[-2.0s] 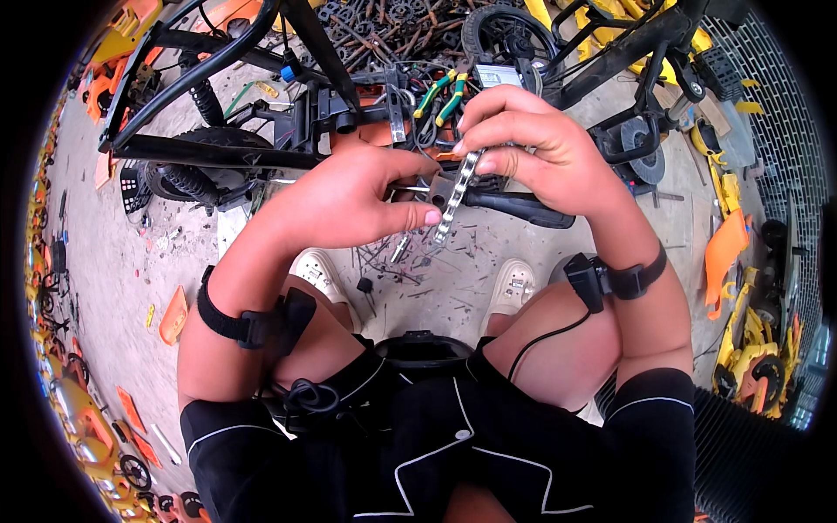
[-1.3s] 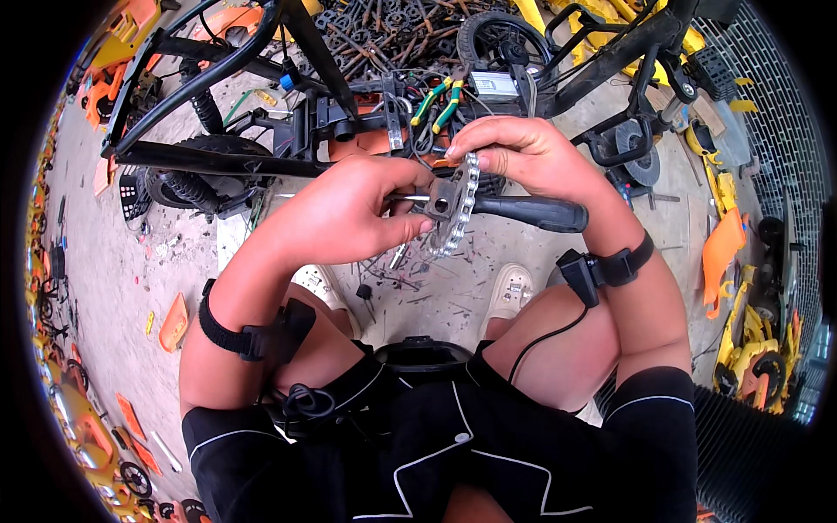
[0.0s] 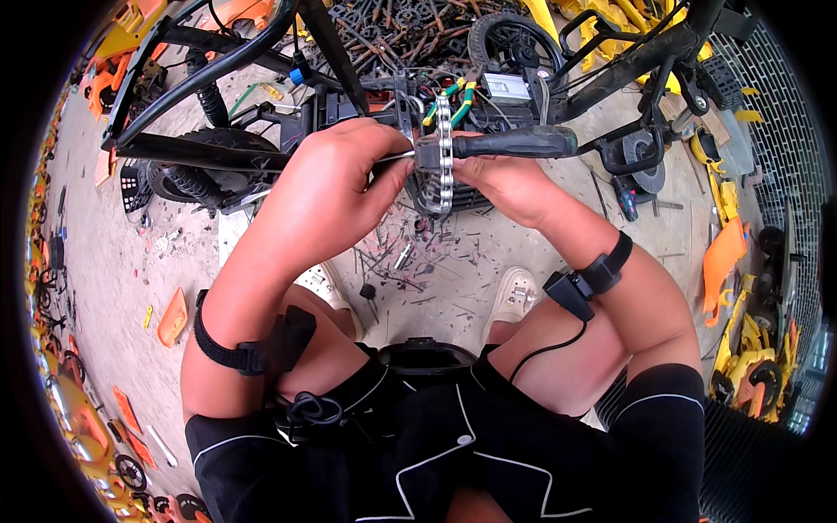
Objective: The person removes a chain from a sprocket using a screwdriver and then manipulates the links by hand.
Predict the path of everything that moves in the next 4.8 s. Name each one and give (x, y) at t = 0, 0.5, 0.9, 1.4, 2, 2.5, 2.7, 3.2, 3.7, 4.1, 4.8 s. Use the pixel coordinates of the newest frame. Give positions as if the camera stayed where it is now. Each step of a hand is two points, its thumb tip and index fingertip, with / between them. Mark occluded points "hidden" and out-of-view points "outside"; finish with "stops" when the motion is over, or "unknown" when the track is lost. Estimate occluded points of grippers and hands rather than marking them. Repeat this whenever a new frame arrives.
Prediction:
silver roller chain: (445, 154) (454, 166) (441, 161) (442, 168) (441, 174) (447, 176) (445, 178) (453, 180) (453, 185) stops
dark metal sprocket: (428, 157) (436, 168) (425, 162) (423, 166) (426, 174) (430, 175) (427, 182) (431, 182) (433, 186) stops
black-handled screwdriver: (481, 145) (490, 162) (482, 150) (476, 162) (478, 168) (482, 172) (480, 172) (486, 178) (488, 182) stops
left hand: (401, 169)/(407, 146) (414, 180)/(408, 165) (405, 174)/(405, 154) (403, 182)/(401, 161) (401, 185)/(408, 160) (404, 186)/(405, 166) (401, 189)/(401, 168) (405, 192)/(404, 174) (407, 197)/(405, 177) stops
right hand: (447, 157)/(426, 140) (443, 159)/(422, 133) (437, 184)/(422, 173) (444, 181)/(421, 150) (439, 192)/(413, 170) (438, 186)/(418, 163) (437, 192)/(421, 176) (438, 189)/(414, 159) (438, 197)/(422, 171) (443, 210)/(429, 185) (445, 219)/(428, 190)

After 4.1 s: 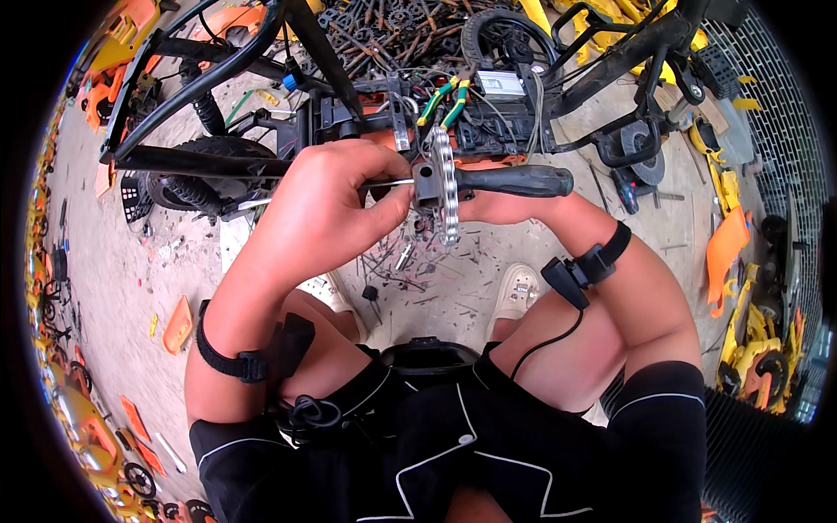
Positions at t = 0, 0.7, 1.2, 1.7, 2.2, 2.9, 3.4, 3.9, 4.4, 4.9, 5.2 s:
silver roller chain: (450, 186) (451, 189) (453, 189) (455, 176) (456, 160) (512, 190) (559, 203) (583, 208) (588, 207) (566, 163) (538, 165)
dark metal sprocket: (428, 183) (429, 189) (430, 189) (436, 185) (424, 182) (425, 180) (520, 144) (564, 156) (542, 133) (543, 125) (531, 111)
black-handled screwdriver: (483, 179) (481, 183) (485, 183) (483, 181) (470, 182) (458, 184) (537, 158) (575, 168) (577, 165) (570, 144) (547, 133)
left hand: (399, 195)/(399, 180) (401, 199)/(397, 183) (407, 200)/(403, 184) (406, 196)/(405, 179) (394, 193)/(390, 178) (395, 187)/(398, 174) (350, 167)/(367, 171) (397, 181)/(350, 196) (411, 204)/(402, 196) (416, 223)/(417, 205) (409, 232)/(411, 210)
right hand: (439, 210)/(424, 185) (441, 218)/(424, 190) (438, 196)/(419, 174) (444, 207)/(418, 178) (462, 156)/(453, 149) (494, 190)/(477, 182) (562, 178)/(550, 174) (596, 188)/(589, 182) (597, 184)/(591, 182) (599, 151)/(608, 141) (560, 141)/(560, 137)

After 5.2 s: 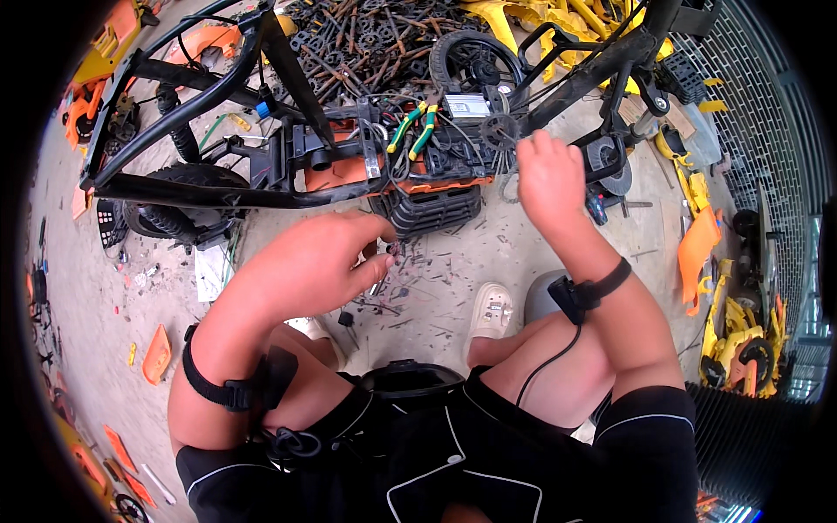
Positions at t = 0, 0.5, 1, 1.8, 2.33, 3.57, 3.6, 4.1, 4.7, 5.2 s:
silver roller chain: (507, 187) (439, 174) (420, 192) (437, 188) (443, 161) (404, 209) (407, 208) (416, 203) (414, 166) (434, 191)
dark metal sprocket: (500, 132) (484, 122) stops
black-handled screwdriver: (516, 155) (474, 139) (430, 125) stops
left hand: (384, 261)/(385, 239) (356, 276)/(359, 245) (416, 245)/(410, 168) (440, 248)/(438, 191) (417, 187)/(421, 161) (358, 113)/(413, 119) (361, 118)/(417, 124) (372, 134)/(409, 131) (396, 140)/(400, 135) (399, 156)/(442, 191)
right hand: (528, 162)/(529, 158) (458, 171)/(467, 170) (416, 205)/(425, 201) (471, 154)/(455, 157) (483, 161)/(471, 147) (446, 198)/(438, 188) (447, 201)/(439, 190) (417, 215)/(409, 212) (408, 194)/(405, 202) (452, 143)/(423, 153)

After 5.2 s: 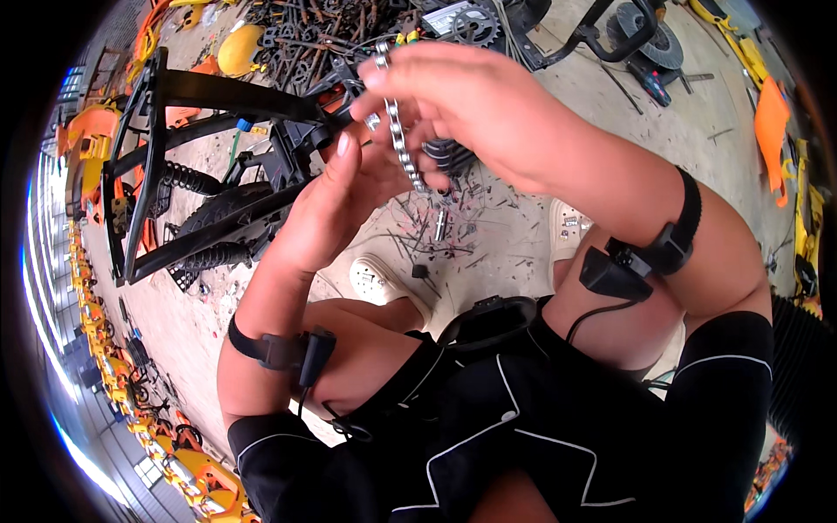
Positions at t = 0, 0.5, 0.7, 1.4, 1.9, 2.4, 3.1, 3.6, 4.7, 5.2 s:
silver roller chain: (399, 141) (353, 180) (317, 167) (369, 167) (394, 109) (386, 114) (382, 145) (385, 145) (403, 246) (394, 178)
left hand: (335, 127)/(427, 130) (242, 135)/(324, 103) (279, 117)/(332, 109) (406, 252)/(426, 142) (324, 133)/(384, 114) (338, 123)/(440, 131) (329, 141)/(387, 109) (347, 143)/(400, 107) (391, 274)/(403, 249) (391, 200)/(384, 169)
right hand: (375, 85)/(367, 106) (373, 135)/(385, 236) (314, 88)/(307, 220) (429, 58)/(410, 106) (433, 19)/(343, 131) (398, 130)/(391, 170) (404, 171)/(396, 193) (403, 164)/(397, 195) (421, 240)/(430, 263) (415, 173)/(422, 166)

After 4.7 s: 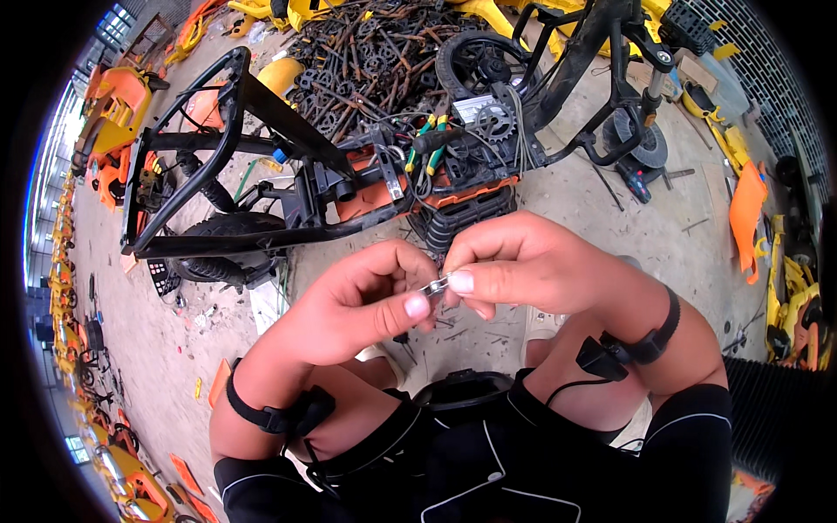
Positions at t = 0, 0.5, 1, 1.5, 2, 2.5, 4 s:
silver roller chain: (437, 285) (426, 237) (447, 218) (445, 225) (419, 231) (432, 246) (438, 206)
left hand: (424, 305)/(433, 290) (419, 253)/(419, 227) (426, 233)/(425, 207) (438, 256)/(434, 228) (402, 231)/(401, 214) (412, 247)/(422, 220) (424, 235)/(421, 215)
right hand: (455, 281)/(454, 302) (444, 235)/(448, 232) (455, 234)/(448, 210) (463, 231)/(460, 207) (456, 252)/(456, 233) (465, 267)/(457, 245) (455, 213)/(455, 191)

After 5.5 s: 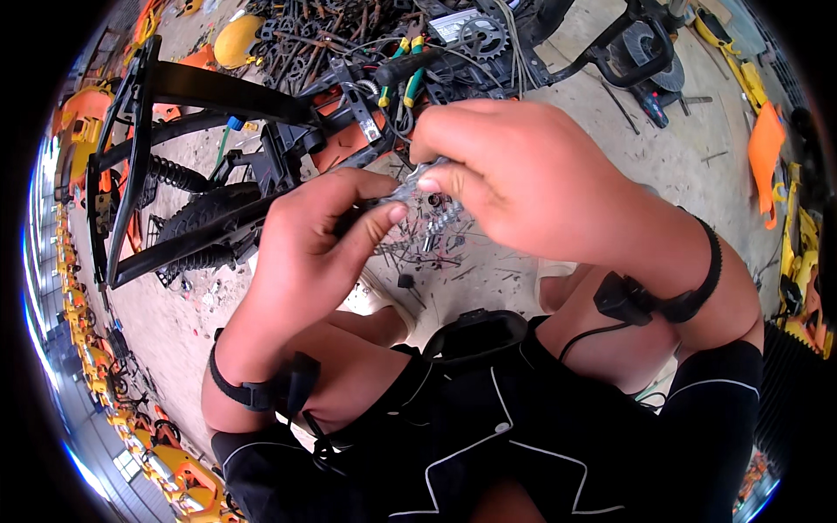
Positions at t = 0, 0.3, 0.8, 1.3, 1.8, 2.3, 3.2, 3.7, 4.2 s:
silver roller chain: (409, 187) (405, 189) (401, 177) (394, 189) (386, 174) (396, 179) (393, 185) (398, 195) (395, 188)
left hand: (398, 214)/(390, 198) (389, 202)/(382, 182) (381, 202)/(376, 185) (380, 214)/(368, 191) (379, 203)/(365, 180) (393, 212)/(381, 192) (399, 215)/(390, 199) (388, 211)/(382, 193) (398, 225)/(389, 202)
right hand: (443, 180)/(447, 160) (438, 199)/(438, 178) (430, 179)/(437, 161) (408, 206)/(406, 179) (397, 195)/(406, 164) (407, 190)/(414, 167) (405, 201)/(409, 176) (418, 209)/(429, 190) (404, 210)/(404, 181)

